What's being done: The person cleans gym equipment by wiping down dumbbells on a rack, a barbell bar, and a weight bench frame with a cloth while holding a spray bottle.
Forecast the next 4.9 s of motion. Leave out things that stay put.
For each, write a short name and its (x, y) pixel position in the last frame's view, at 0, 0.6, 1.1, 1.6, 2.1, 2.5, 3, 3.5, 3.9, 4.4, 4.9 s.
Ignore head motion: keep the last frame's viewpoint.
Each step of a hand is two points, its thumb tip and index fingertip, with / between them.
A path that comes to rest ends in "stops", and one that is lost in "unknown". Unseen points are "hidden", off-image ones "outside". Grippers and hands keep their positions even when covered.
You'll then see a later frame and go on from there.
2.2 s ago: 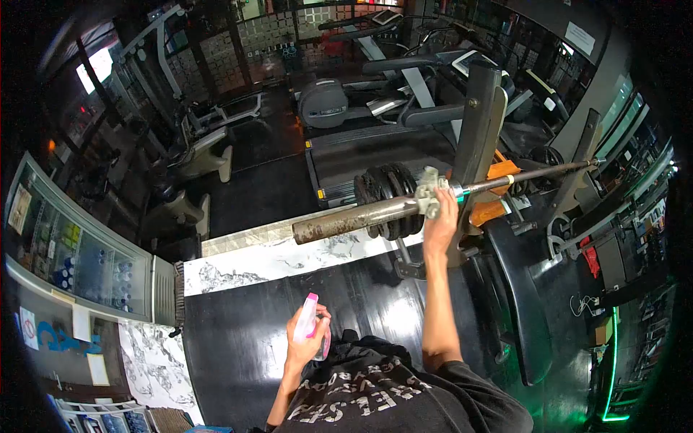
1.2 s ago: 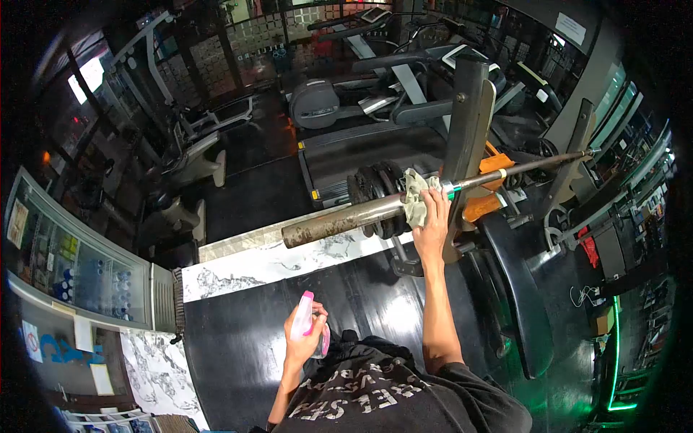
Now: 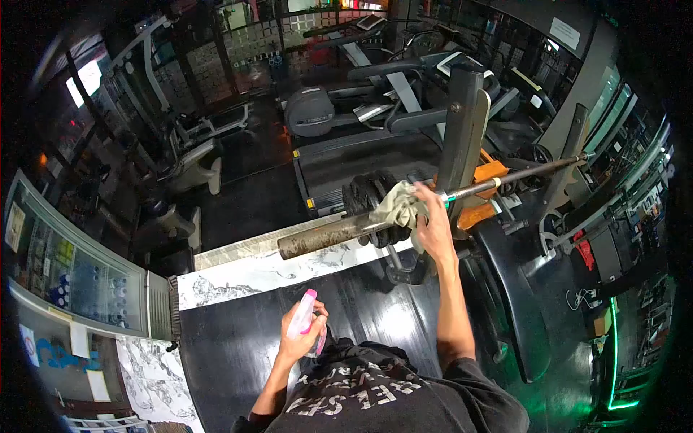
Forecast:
spray bottle with pink and white nozzle: (309, 323) (296, 311) (282, 282) (271, 292) (270, 293) (278, 277) (280, 268) (279, 265) (275, 271) (265, 289) (275, 294)
grey-green cleaning cloth: (400, 206) (388, 209) (314, 234) (370, 213) (412, 199) (408, 200) (409, 202) (414, 210) (404, 200) (308, 232) (342, 229)
left hand: (322, 314)/(319, 302) (312, 304)/(309, 292) (304, 282)/(305, 270) (290, 285)/(289, 273) (287, 283)/(281, 269) (282, 257)/(268, 250) (281, 243)/(264, 235) (288, 252)/(275, 241) (281, 258)/(266, 243) (270, 274)/(261, 259) (283, 283)/(278, 269)
right hand: (422, 211)/(418, 188) (378, 222)/(397, 198) (298, 244)/(294, 235) (361, 217)/(357, 204) (416, 209)/(415, 193) (403, 212)/(410, 192) (404, 212)/(411, 195) (414, 225)/(424, 201) (413, 215)/(412, 192) (299, 247)/(288, 236) (322, 237)/(314, 228)

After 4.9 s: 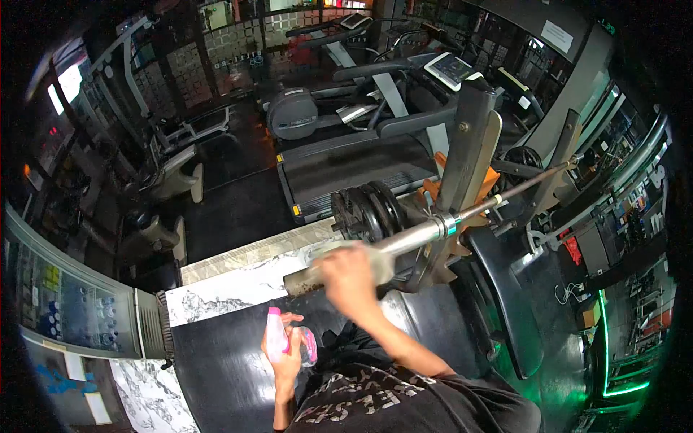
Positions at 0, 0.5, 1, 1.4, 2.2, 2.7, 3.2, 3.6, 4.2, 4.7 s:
spray bottle with pink and white nozzle: (288, 338) (284, 332) (279, 324) (286, 318) (292, 318) (288, 321) (287, 322) (281, 326) (282, 331) (277, 329)
grey-green cleaning cloth: (352, 263) (415, 224) (385, 235) (318, 264) (413, 224) (308, 277) (392, 235) (332, 266) (391, 241) (299, 280)
left hand: (296, 325)/(288, 311) (295, 319)/(287, 306) (288, 310)/(277, 295) (295, 303)/(275, 281) (303, 307)/(279, 281) (293, 302)/(274, 283) (292, 307)/(278, 288) (285, 312)/(270, 295) (286, 316)/(274, 301) (283, 313)/(269, 297)
right hand: (330, 273)/(322, 263) (417, 232)/(417, 221) (390, 246)/(385, 233) (309, 282)/(297, 274) (418, 229)/(431, 210) (323, 293)/(307, 273) (397, 247)/(401, 226) (349, 280)/(337, 265) (387, 247)/(398, 231) (310, 295)/(294, 284)

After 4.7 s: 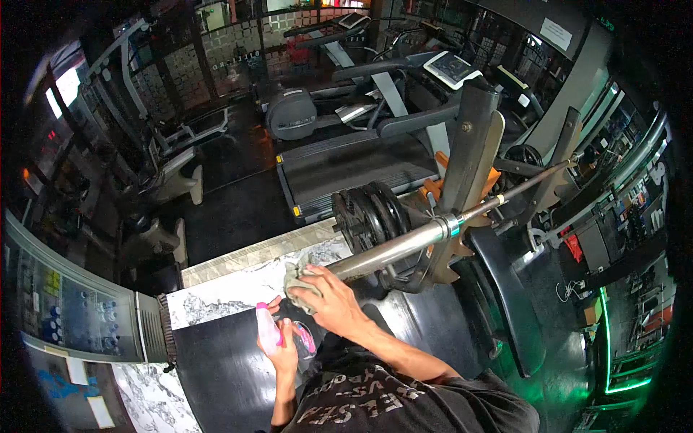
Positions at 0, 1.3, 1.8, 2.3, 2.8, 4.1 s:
grey-green cleaning cloth: (302, 285) (306, 281) (410, 232) (382, 242) (299, 282) (315, 277)
left hand: (286, 317)/(273, 301) (299, 314)/(284, 296) (300, 316)/(285, 296) (291, 313)/(279, 300) (292, 312)/(275, 295) (292, 311)/(271, 292)
right hand: (314, 299)/(298, 289) (315, 288)/(299, 277) (407, 244)/(411, 227) (393, 255)/(381, 240) (312, 300)/(294, 290) (324, 288)/(310, 274)

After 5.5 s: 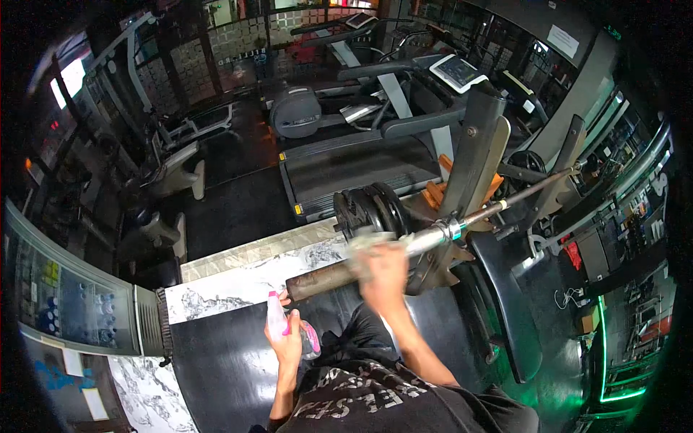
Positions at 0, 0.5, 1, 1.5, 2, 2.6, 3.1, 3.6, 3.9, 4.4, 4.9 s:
spray bottle with pink and white nozzle: (288, 325) (281, 335) (282, 337) (287, 332) (294, 324) (290, 322) (285, 326) (281, 328) (280, 325) (288, 324) (287, 324)
grey-green cleaning cloth: (369, 249) (393, 245) (402, 244) (327, 274) (324, 278) (396, 245) (353, 259) (429, 233) (309, 280) (349, 256) (421, 232)
left hand: (294, 309)/(278, 289) (285, 318)/(272, 304) (286, 321)/(272, 305) (293, 315)/(280, 299) (300, 308)/(282, 286) (297, 308)/(281, 287) (291, 311)/(273, 291) (285, 313)/(265, 291) (283, 310)/(260, 288) (297, 308)/(281, 286) (294, 307)/(284, 296)
right hand: (361, 265)/(361, 253) (403, 260)/(398, 245) (401, 260)/(401, 241) (323, 287)/(315, 273) (339, 294)/(320, 275) (397, 257)/(401, 237) (353, 271)/(346, 257) (433, 250)/(431, 228) (322, 298)/(305, 286) (351, 274)/(342, 261) (421, 240)/(423, 222)

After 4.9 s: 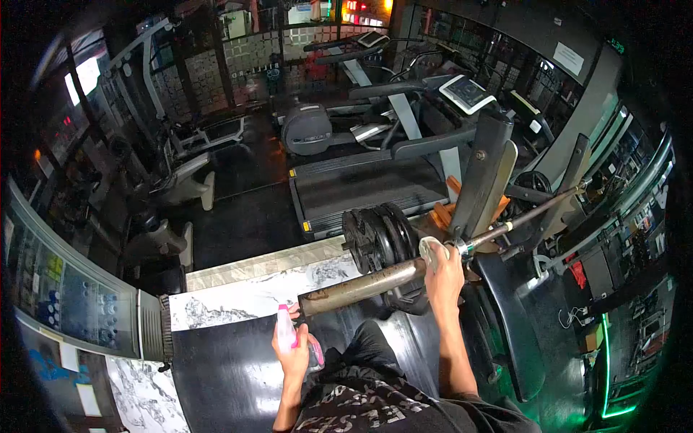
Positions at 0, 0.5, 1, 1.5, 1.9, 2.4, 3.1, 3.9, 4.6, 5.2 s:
spray bottle with pink and white nozzle: (296, 338) (294, 335) (295, 339) (293, 345) (296, 343) (296, 343) (295, 347) (295, 353) (337, 349) (373, 326)
grey-green cleaning cloth: (430, 252) (424, 255) (318, 296) (417, 256) (394, 263) (435, 247) (367, 276) (312, 297) (451, 237) (445, 235)
left hand: (304, 322)/(295, 310) (301, 319)/(293, 306) (301, 323)/(288, 305) (299, 328)/(289, 315) (302, 326)/(288, 310) (303, 326)/(292, 312) (299, 330)/(287, 316) (301, 337)/(288, 323) (349, 337)/(345, 324) (386, 317)/(385, 304)
right hand: (430, 260)/(432, 243) (424, 268)/(429, 252) (330, 312)/(315, 295) (418, 274)/(421, 254) (406, 280)/(400, 259) (438, 247)/(443, 236) (373, 294)/(365, 275) (323, 312)/(308, 298) (455, 242)/(458, 228) (447, 240)/(451, 227)

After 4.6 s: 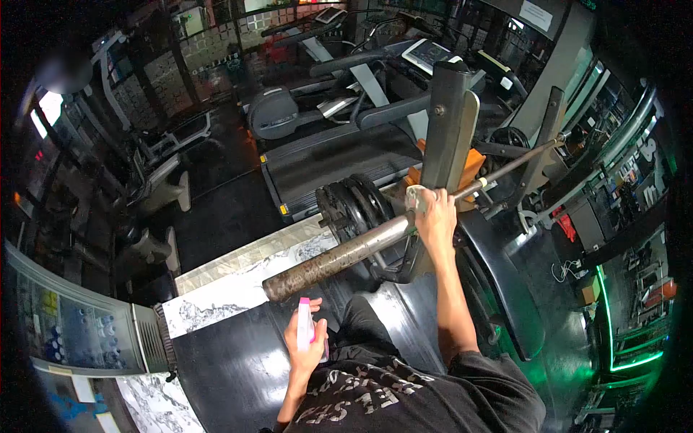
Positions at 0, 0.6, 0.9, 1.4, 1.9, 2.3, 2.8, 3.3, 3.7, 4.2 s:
spray bottle with pink and white nozzle: (310, 331) (342, 304) (372, 272) (408, 197) (421, 192) (424, 167) (429, 158) (417, 183) (414, 188) (407, 189)
grey-green cleaning cloth: (417, 199) (411, 198) (425, 197) (465, 198) (486, 207) (488, 213) (501, 138) (428, 58) (428, 60) (458, 64)
left hand: (321, 318)/(314, 305) (354, 292)/(351, 279) (390, 262)/(387, 245) (432, 198)/(422, 181) (449, 186)/(439, 182) (446, 158)/(437, 155) (452, 147)/(445, 145) (436, 173)/(431, 165) (432, 178)/(427, 169) (425, 180)/(420, 172)
right hand: (423, 205)/(423, 189) (414, 203)/(417, 189) (435, 192)/(435, 186) (485, 196)/(469, 183) (507, 206)/(494, 191) (508, 212)/(497, 197) (513, 142)/(518, 133) (428, 62)/(425, 53) (427, 66)/(423, 58) (465, 71)/(467, 62)

